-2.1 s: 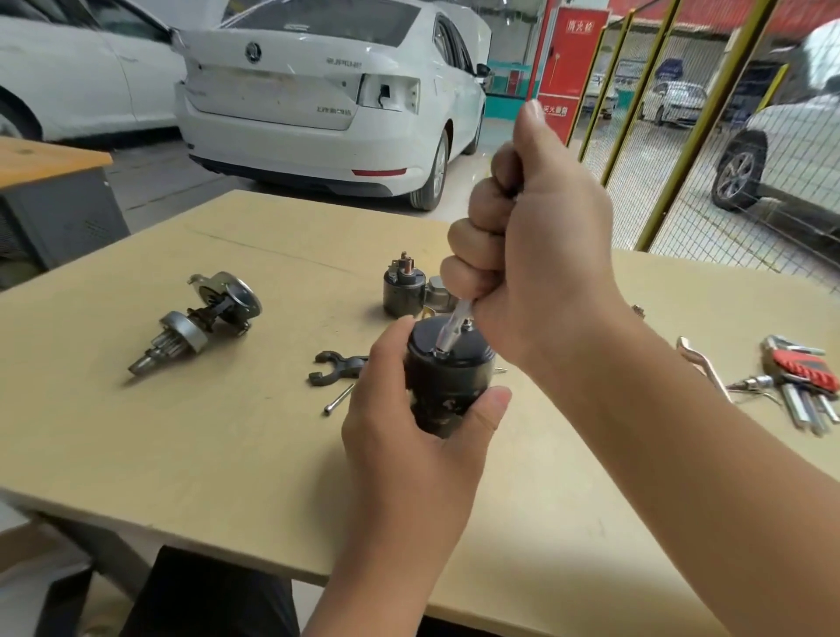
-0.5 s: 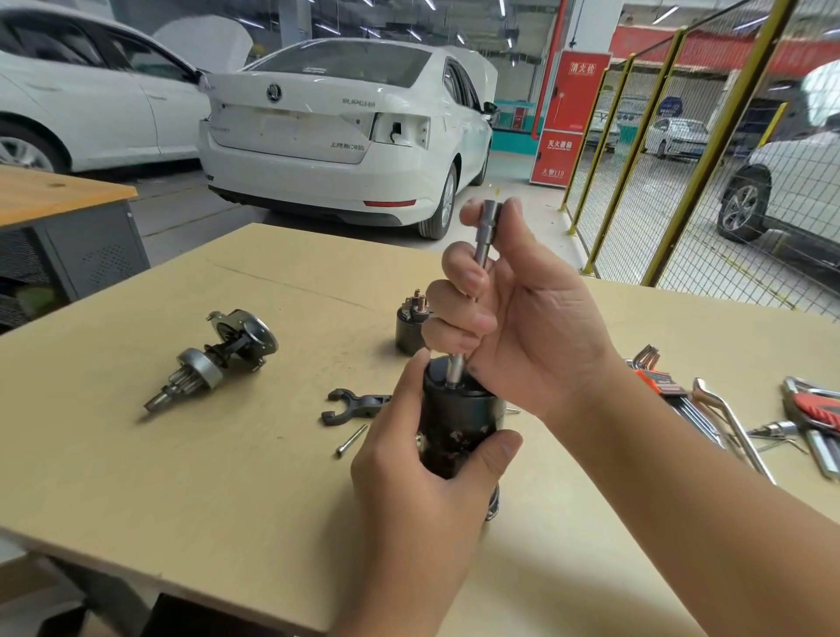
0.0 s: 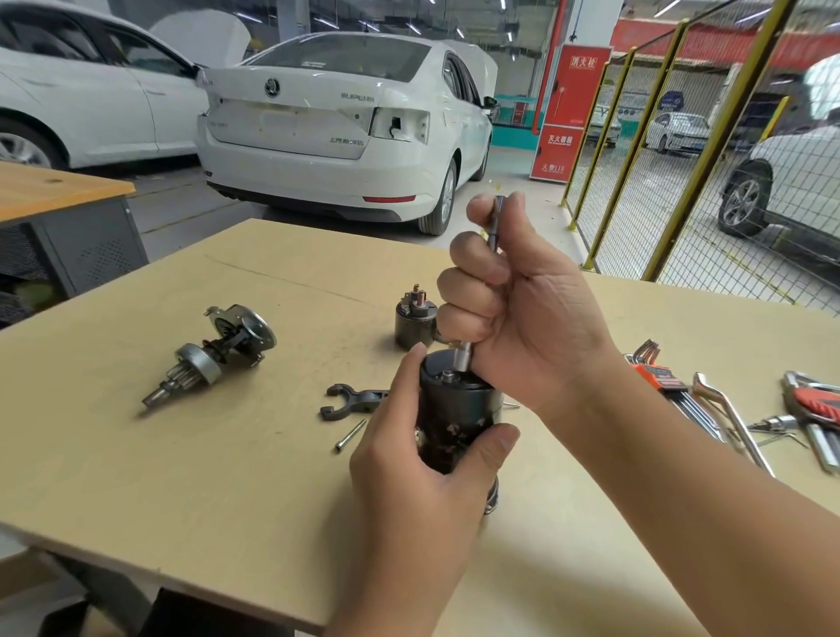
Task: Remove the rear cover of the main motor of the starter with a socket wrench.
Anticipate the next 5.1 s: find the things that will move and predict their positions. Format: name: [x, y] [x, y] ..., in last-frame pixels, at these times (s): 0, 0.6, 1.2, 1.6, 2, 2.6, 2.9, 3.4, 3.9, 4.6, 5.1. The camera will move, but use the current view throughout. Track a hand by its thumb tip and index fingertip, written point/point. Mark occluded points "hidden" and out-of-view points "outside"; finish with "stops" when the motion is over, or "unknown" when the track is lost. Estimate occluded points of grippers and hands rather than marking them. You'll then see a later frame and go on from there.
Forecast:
silver socket wrench extension bar: [480, 282] [486, 279] [501, 257] [478, 272] [462, 263] [530, 285] [504, 273] [501, 285] [489, 292] [482, 286] [476, 282]
black cylindrical starter motor body: [458, 415] [460, 419] [485, 421] [481, 399] [457, 385] [469, 401] [481, 404] [480, 405] [485, 410] [469, 409] [467, 408]
left hand: [525, 442]/[429, 339] [519, 438]/[426, 342] [461, 337]/[481, 352] [456, 335]/[471, 348] [447, 326]/[469, 346] [528, 425]/[470, 351] [542, 440]/[475, 350] [542, 439]/[466, 344] [543, 437]/[471, 353] [528, 432]/[465, 348] [528, 425]/[466, 351]
right hand: [505, 200]/[476, 218] [506, 197]/[475, 231] [535, 172]/[500, 194] [512, 190]/[485, 210] [475, 180]/[447, 222] [515, 266]/[517, 239] [496, 220]/[492, 200] [488, 227]/[481, 200] [489, 186]/[482, 215] [517, 177]/[476, 213] [494, 192]/[461, 227]

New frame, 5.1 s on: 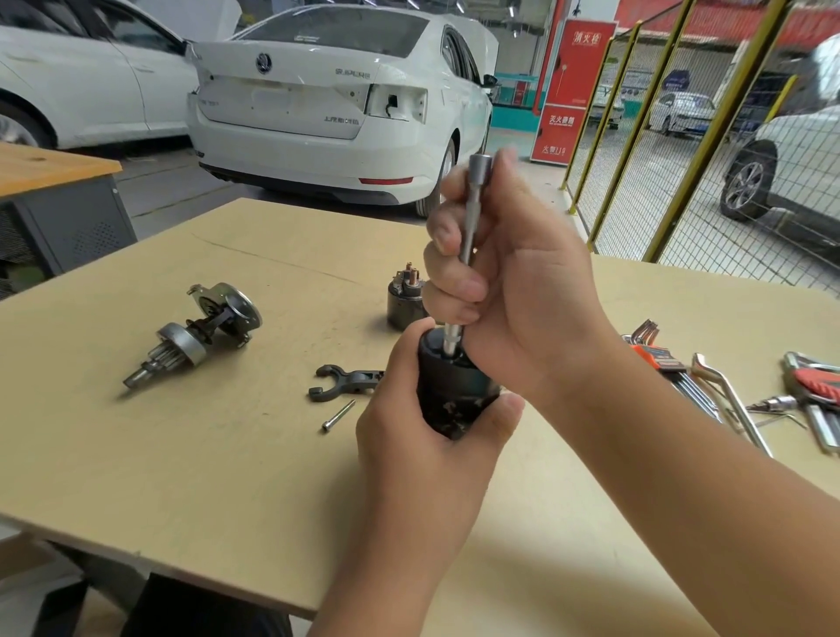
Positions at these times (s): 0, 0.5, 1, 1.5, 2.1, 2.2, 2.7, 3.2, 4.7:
silver socket wrench extension bar: [466, 253] [478, 265] [457, 256] [460, 255] [449, 252] [444, 252] [451, 254] [461, 252] [458, 252]
black cylindrical starter motor body: [457, 387] [459, 390] [451, 402] [483, 417] stops
left hand: [520, 404]/[456, 328] [524, 409]/[461, 328] [475, 370]/[451, 319] [452, 325]/[463, 323] [455, 319]/[456, 313] [454, 321]/[457, 311] [466, 317]/[461, 315] [464, 316]/[460, 310] [453, 319]/[467, 331]
right hand: [486, 155]/[449, 192] [497, 159]/[467, 196] [471, 169]/[444, 214] [469, 158]/[432, 213] [442, 178]/[438, 211] [447, 179]/[422, 213] [457, 173]/[437, 219] [468, 158]/[445, 210] [466, 168]/[444, 210]

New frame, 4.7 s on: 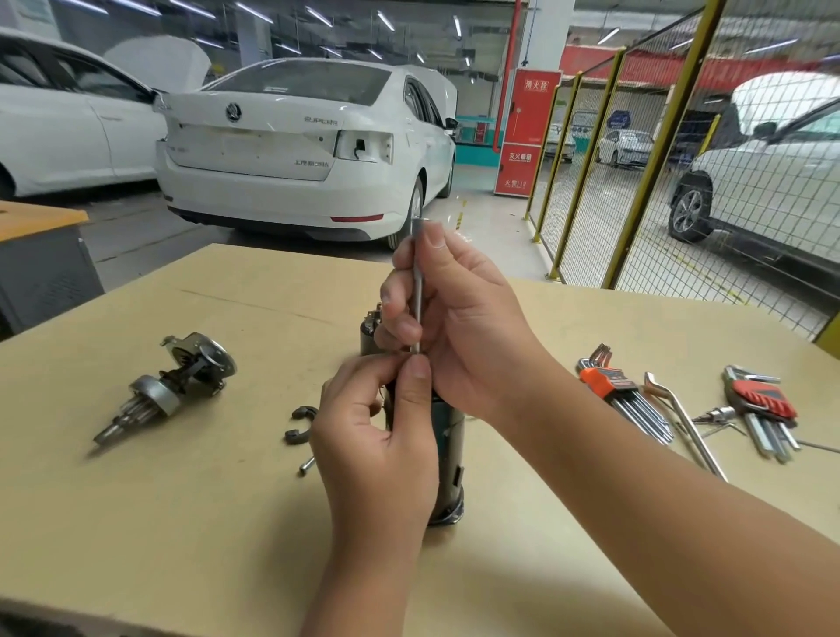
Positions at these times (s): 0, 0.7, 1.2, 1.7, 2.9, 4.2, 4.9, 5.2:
silver socket wrench extension bar: [416, 299] [416, 300] [420, 301] [419, 303] [482, 266] [421, 304] [445, 291] [452, 288]
black cylindrical starter motor body: [446, 449] [446, 449] [446, 449] [451, 443] [455, 406] [453, 446] [431, 406] [432, 427]
left hand: [416, 358]/[428, 369] [418, 362]/[440, 365] [420, 360]/[431, 363] [440, 361]/[435, 371] [489, 425]/[445, 374] [437, 360]/[450, 359] [482, 416]/[434, 350] [464, 431]/[430, 345]
right hand: [419, 228]/[402, 265] [414, 230]/[399, 266] [413, 231]/[413, 268] [416, 228]/[401, 276] [494, 173]/[478, 270] [417, 216]/[397, 253] [441, 200]/[415, 240] [458, 202]/[419, 242]

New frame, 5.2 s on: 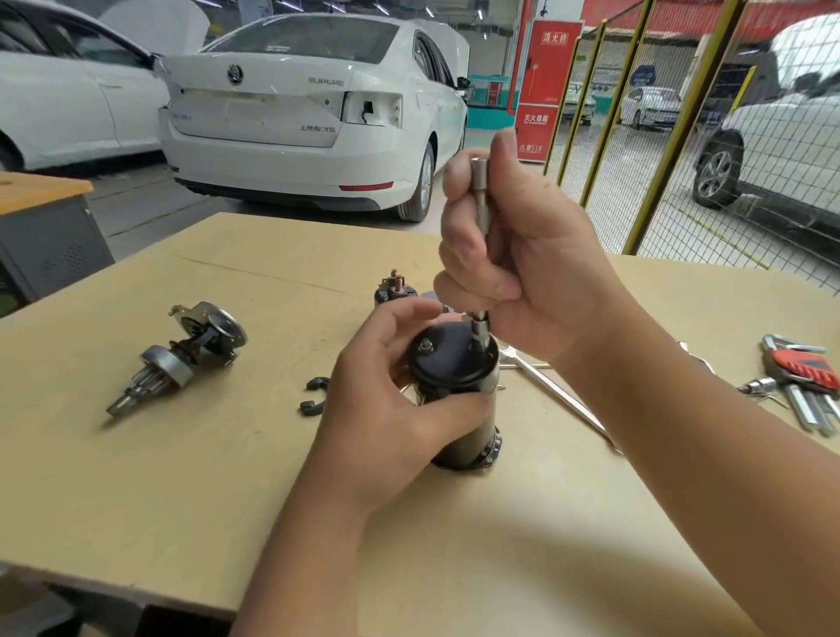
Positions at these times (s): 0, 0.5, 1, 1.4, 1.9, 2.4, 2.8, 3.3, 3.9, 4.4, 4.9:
silver socket wrench extension bar: [480, 247] [481, 246] [523, 215] [529, 219] [537, 220] [543, 228] [586, 250] [599, 266] [557, 275] [519, 265] [520, 280]
black cylindrical starter motor body: [459, 401] [474, 405] [474, 408] [468, 407] [475, 410] [477, 410] [477, 410] [477, 410] [487, 415] [482, 420] [481, 425]
left hand: [492, 405]/[454, 312] [473, 350]/[483, 315] [492, 333]/[514, 318] [501, 333]/[488, 322] [495, 342]/[519, 338] [513, 342]/[521, 329] [528, 356]/[515, 341] [385, 397]/[377, 389] [488, 400]/[483, 357] [477, 349]/[502, 332] [521, 356]/[510, 346]
right hand: [487, 147]/[444, 193] [494, 139]/[458, 192] [532, 100]/[505, 148] [563, 109]/[537, 136] [568, 130]/[547, 148] [573, 150]/[560, 159] [610, 198]/[619, 190] [681, 179]/[634, 202] [632, 164]/[576, 203] [562, 167]/[502, 215] [537, 202]/[532, 227]

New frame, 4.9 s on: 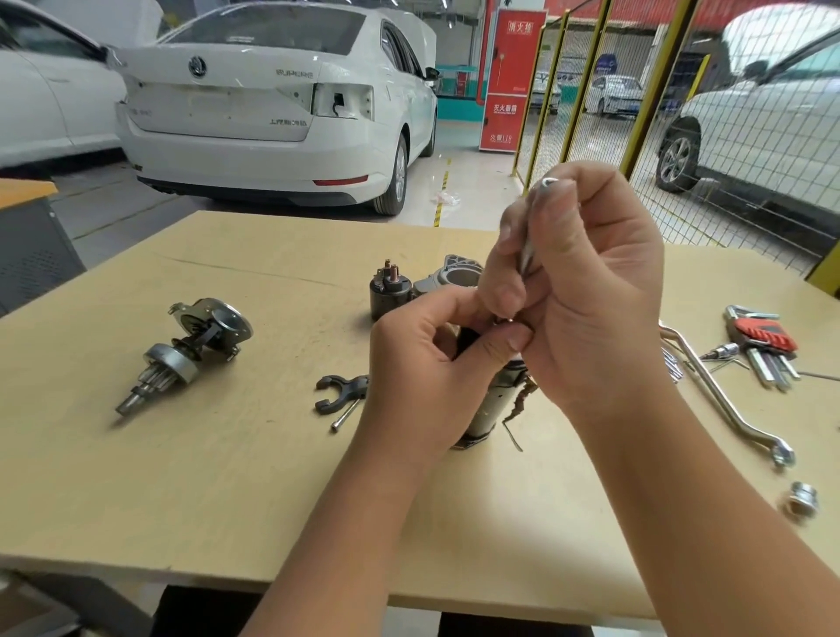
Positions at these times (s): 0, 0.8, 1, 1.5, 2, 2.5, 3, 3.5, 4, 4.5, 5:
silver socket wrench extension bar: [528, 256] [578, 269] [550, 307] [532, 264] [527, 252] [544, 257] [556, 263] [677, 253] [628, 341] [602, 371] [607, 382]
black cylindrical starter motor body: [492, 391] [489, 351] [496, 351] [485, 379] [471, 391] [475, 386] [481, 384] [498, 389] [497, 411] stops
left hand: [522, 330]/[513, 320] [539, 367]/[502, 289] [549, 352]/[494, 300] [531, 406]/[509, 349] [492, 357]/[508, 345] [512, 351]/[513, 333] [522, 355]/[517, 333] [499, 360]/[516, 349] [523, 355]/[521, 351] [523, 362]/[507, 365] [525, 362]/[500, 354]
right hand: [543, 185]/[536, 209] [664, 161]/[571, 211] [638, 165]/[594, 214] [573, 141]/[536, 219] [558, 186]/[505, 226] [581, 190]/[544, 226] [605, 187]/[537, 225] [787, 146]/[706, 169] [696, 251]/[645, 271] [650, 293]/[616, 309] [651, 306]/[620, 322]

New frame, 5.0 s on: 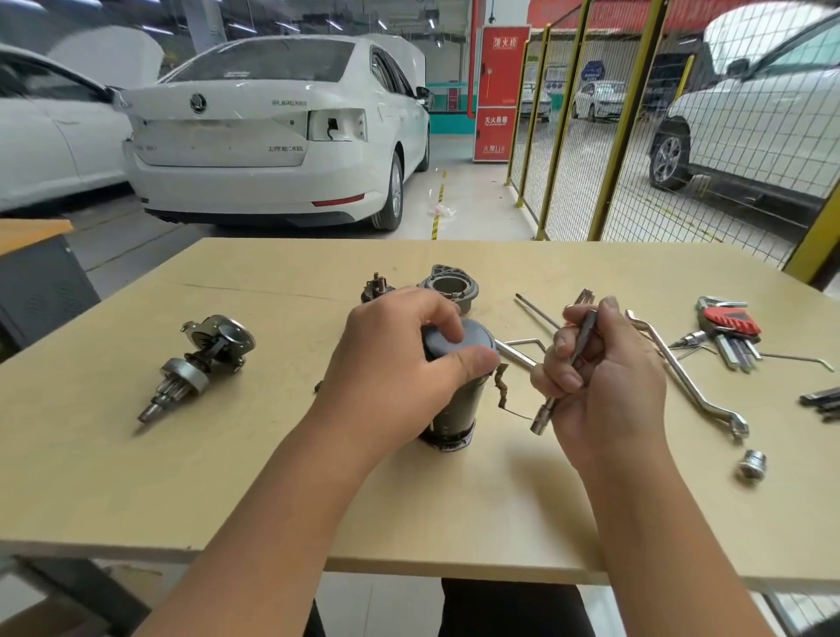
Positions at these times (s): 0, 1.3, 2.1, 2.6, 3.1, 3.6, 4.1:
silver socket wrench extension bar: [566, 368] [566, 375] [561, 376] [558, 378] [557, 380] [553, 382] [545, 447]
left hand: [488, 353]/[465, 347] [465, 363]/[471, 354] [462, 359]/[477, 347] [465, 351]/[474, 351] [491, 343]/[471, 349] [390, 415]/[382, 413] [439, 405]/[408, 354]
right hand: [600, 299]/[572, 314] [599, 304]/[573, 320] [591, 305]/[566, 322] [586, 306]/[562, 322] [582, 307]/[560, 323] [570, 307]/[552, 328] [508, 339]/[519, 347]

